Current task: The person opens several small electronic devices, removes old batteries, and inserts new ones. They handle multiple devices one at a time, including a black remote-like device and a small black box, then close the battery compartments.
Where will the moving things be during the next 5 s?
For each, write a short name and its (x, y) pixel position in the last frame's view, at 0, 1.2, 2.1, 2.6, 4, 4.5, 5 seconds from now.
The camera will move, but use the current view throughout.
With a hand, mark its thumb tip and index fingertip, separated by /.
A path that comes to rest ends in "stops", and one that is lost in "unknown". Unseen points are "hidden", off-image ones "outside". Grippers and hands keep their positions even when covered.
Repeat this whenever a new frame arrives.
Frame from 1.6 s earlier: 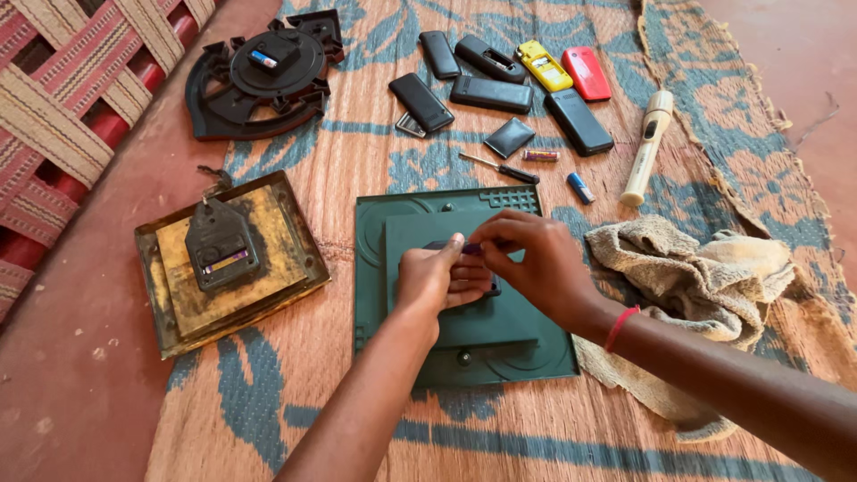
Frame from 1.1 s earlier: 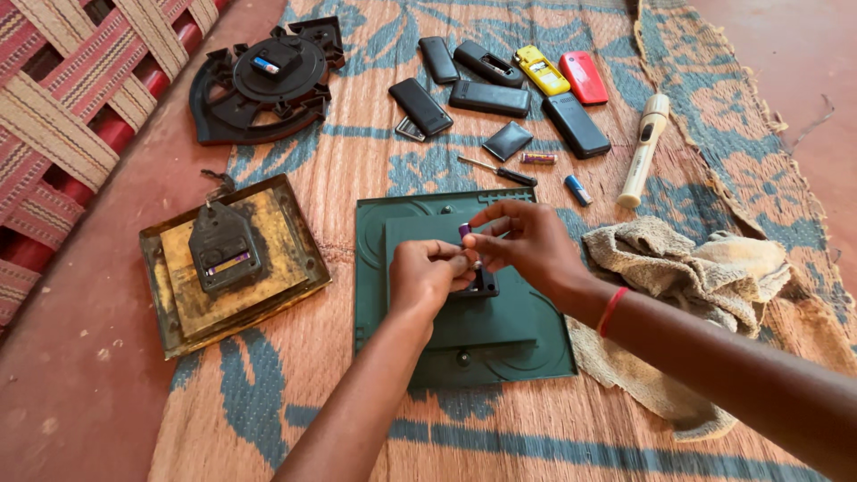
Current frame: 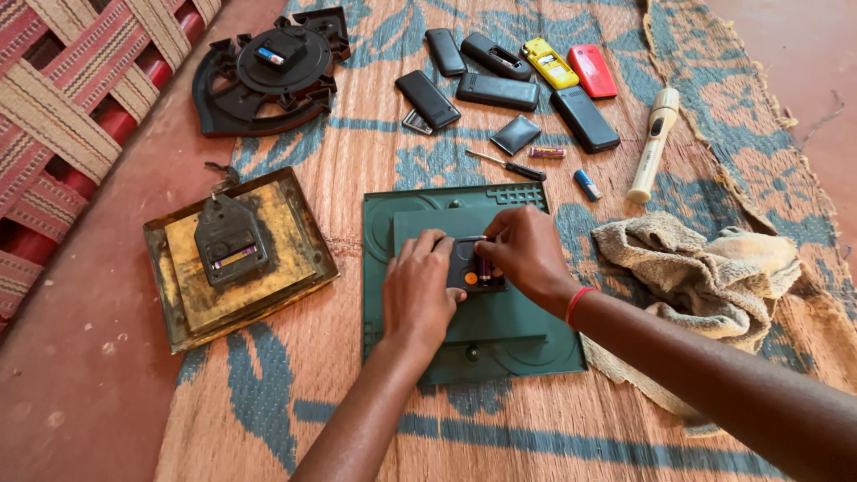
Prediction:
left hand: (461, 297)/(448, 239) (459, 300)/(449, 247) (457, 297)/(451, 246) (458, 298)/(452, 250) (464, 305)/(455, 234) (456, 301)/(463, 228) (448, 301)/(458, 235)
right hand: (477, 244)/(487, 244) (476, 250)/(491, 248) (476, 248)/(486, 238) (478, 249)/(492, 238) (485, 257)/(493, 245) (493, 243)/(495, 239) (492, 285)/(481, 239)

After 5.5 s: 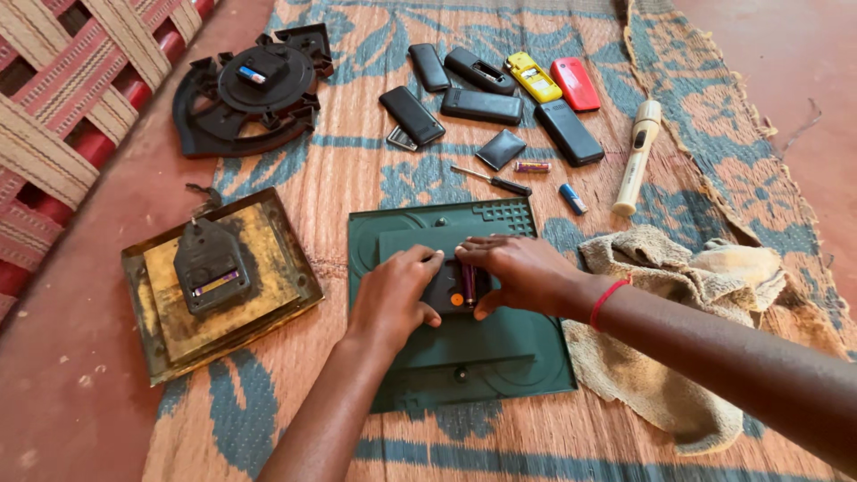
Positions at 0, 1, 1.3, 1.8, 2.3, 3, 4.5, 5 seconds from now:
left hand: (429, 319)/(441, 253) (412, 285)/(405, 268) (409, 286)/(406, 273) (406, 286)/(406, 271) (403, 287)/(400, 274) (451, 322)/(454, 253) stops
right hand: (484, 317)/(457, 250) (472, 316)/(453, 238) (476, 316)/(454, 237) (491, 321)/(470, 245) (488, 318)/(472, 247) (491, 326)/(469, 257) (473, 294)/(467, 260) (466, 269)/(477, 262)

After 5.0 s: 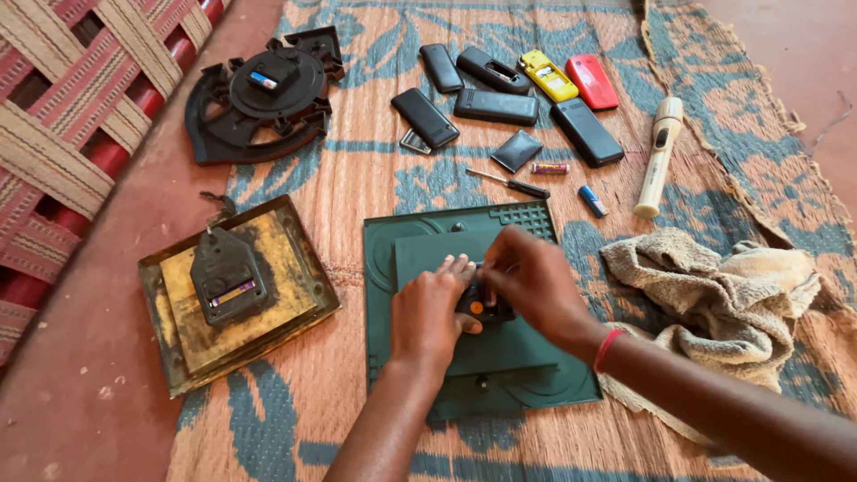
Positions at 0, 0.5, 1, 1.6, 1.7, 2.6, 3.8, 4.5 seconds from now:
green square wall clock: (478, 305) (477, 305) (477, 307) (479, 306) (481, 306) (480, 303) (483, 295) (415, 287)
purple AA battery: (487, 288) (527, 247) (528, 252) (520, 253) (514, 257) (498, 278) (491, 281) (429, 274)
left hand: (470, 327)/(473, 264) (473, 331)/(469, 253) (473, 331)/(469, 255) (435, 336)/(431, 260) (433, 325)/(434, 265) (412, 298)/(404, 269) (406, 267)/(372, 274) (317, 253)/(306, 248)
right hand: (484, 275)/(495, 267) (538, 230)/(539, 231) (532, 232)/(537, 234) (525, 237)/(529, 237) (520, 238)/(523, 237) (497, 256)/(501, 249) (496, 253)/(504, 265) (441, 246)/(443, 253)

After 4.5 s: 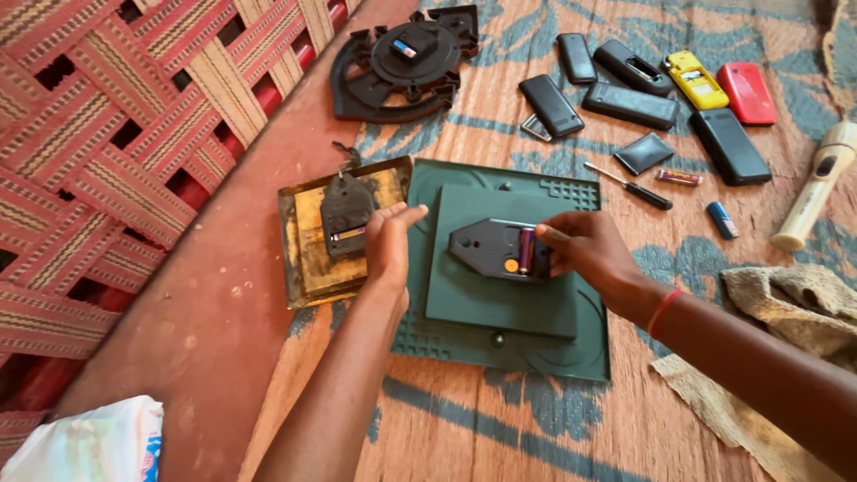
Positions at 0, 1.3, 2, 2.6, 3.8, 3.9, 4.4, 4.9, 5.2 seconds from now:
purple AA battery: (526, 250) (508, 245) (496, 236) (504, 234) (504, 245) (504, 243) (507, 247) (517, 245) (517, 245)
left hand: (419, 210)/(407, 205) (492, 289)/(488, 219) (484, 286)/(484, 219) (485, 284)/(488, 216) (490, 289)/(489, 217) (491, 288)/(490, 217) (493, 293)/(497, 218) (423, 235)/(379, 244) (426, 239)/(403, 261)
right hand: (539, 228)/(537, 236) (514, 242)/(518, 229) (510, 239)/(517, 216) (523, 239)/(516, 229) (513, 234)/(520, 217) (513, 234)/(520, 221) (510, 238)/(509, 218) (591, 222)/(602, 234) (583, 241)/(600, 253)

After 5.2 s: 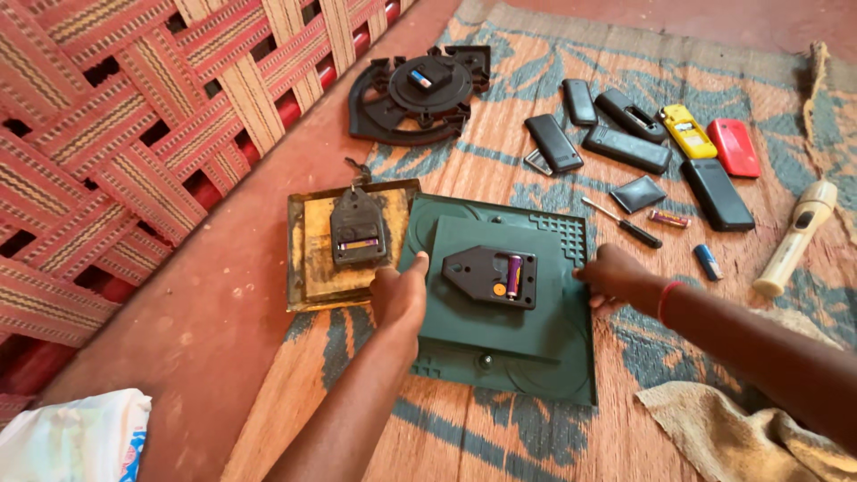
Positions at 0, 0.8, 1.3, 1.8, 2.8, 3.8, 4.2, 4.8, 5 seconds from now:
green square wall clock: (498, 292) (494, 268) (510, 212) (480, 235) (439, 234) stops
worn yellow-brown wall clock: (349, 246) (347, 248) (356, 251) (268, 302) (260, 253) stops
left hand: (424, 255)/(401, 275) (303, 271)/(272, 278) (301, 300)/(294, 303) (170, 348)/(170, 345) (278, 279)/(215, 237) (507, 230)/(483, 165) (510, 186)/(526, 105) (614, 17)/outside (604, 63)/(600, 34)
right hand: (573, 270)/(589, 283) (577, 223)/(583, 235) (579, 176)/(582, 188) (548, 189)/(554, 196) (531, 175)/(537, 172) (675, 217)/(719, 206) (647, 167)/(669, 158) (669, 32)/(680, 10) (667, 107)/(670, 100)

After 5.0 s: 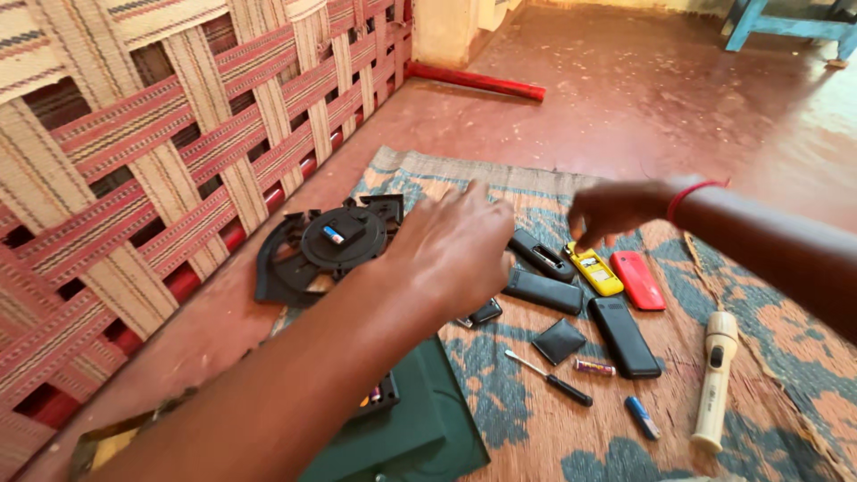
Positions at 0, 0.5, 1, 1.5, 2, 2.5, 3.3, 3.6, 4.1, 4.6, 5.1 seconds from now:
black remote with open battery compartment: (540, 254) (538, 249) (527, 229) (369, 283) (261, 335) (290, 424) outside outside (340, 465) (326, 466) outside
left hand: (502, 260)/(494, 231) (482, 290)/(471, 263) (487, 292)/(465, 299) (370, 271)/(387, 282) (247, 327)/(264, 342) (233, 398)/(286, 424) outside outside (279, 453)/(335, 453) outside/(307, 436) outside/(237, 467)
right hand: (577, 255)/(579, 245) (558, 261)/(564, 252) (536, 248)/(550, 241) (379, 316)/(380, 300) (265, 401)/(256, 361) (288, 457)/(275, 402) outside outside outside/(297, 457) outside outside

